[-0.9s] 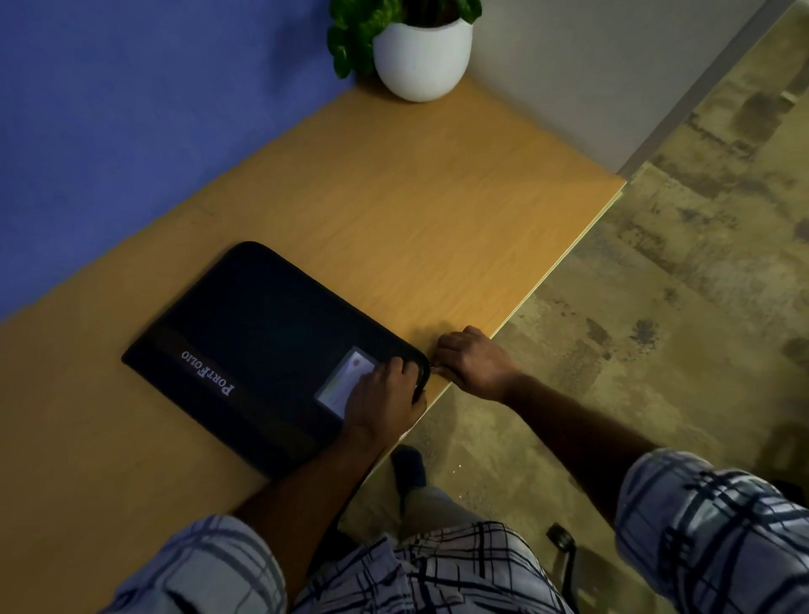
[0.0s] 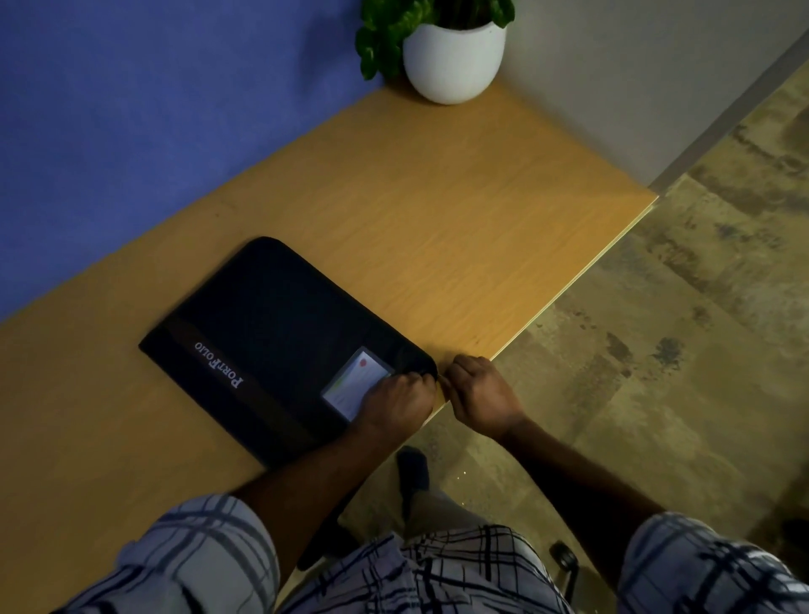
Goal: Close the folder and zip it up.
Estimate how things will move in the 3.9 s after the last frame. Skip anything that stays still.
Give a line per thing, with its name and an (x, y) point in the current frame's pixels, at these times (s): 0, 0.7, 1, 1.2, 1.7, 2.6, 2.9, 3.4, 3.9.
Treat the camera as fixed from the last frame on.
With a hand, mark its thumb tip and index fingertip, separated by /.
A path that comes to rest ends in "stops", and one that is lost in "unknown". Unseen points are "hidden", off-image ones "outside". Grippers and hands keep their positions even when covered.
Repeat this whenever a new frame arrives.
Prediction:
left hand: (433, 389)/(429, 380) (433, 394)/(430, 387) (427, 365)/(435, 356) (428, 364)/(429, 359) (424, 363)/(427, 359) (422, 381)/(423, 374) (427, 425)/(421, 371) (423, 412)/(427, 374) (425, 401)/(419, 390)
right hand: (443, 375)/(445, 380) (437, 392)/(438, 396) (441, 386)/(437, 385) (439, 386)/(437, 389) (436, 398)/(434, 404) (432, 397)/(423, 390) (434, 394)/(431, 394) (436, 380)/(435, 387) (435, 370)/(434, 375)

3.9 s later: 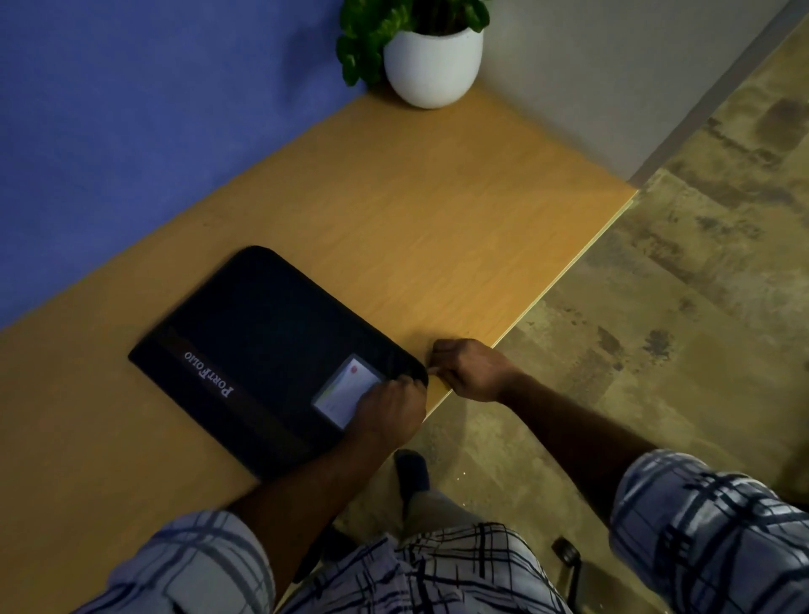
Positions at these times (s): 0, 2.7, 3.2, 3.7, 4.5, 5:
black zippered portfolio folder: (281, 372) (303, 376) (300, 374) (287, 372) (296, 384) (282, 372)
left hand: (420, 400)/(414, 389) (338, 341)/(318, 291) (320, 334)/(309, 305) (298, 328)/(278, 283) (335, 431)/(287, 387) (317, 416)/(263, 359)

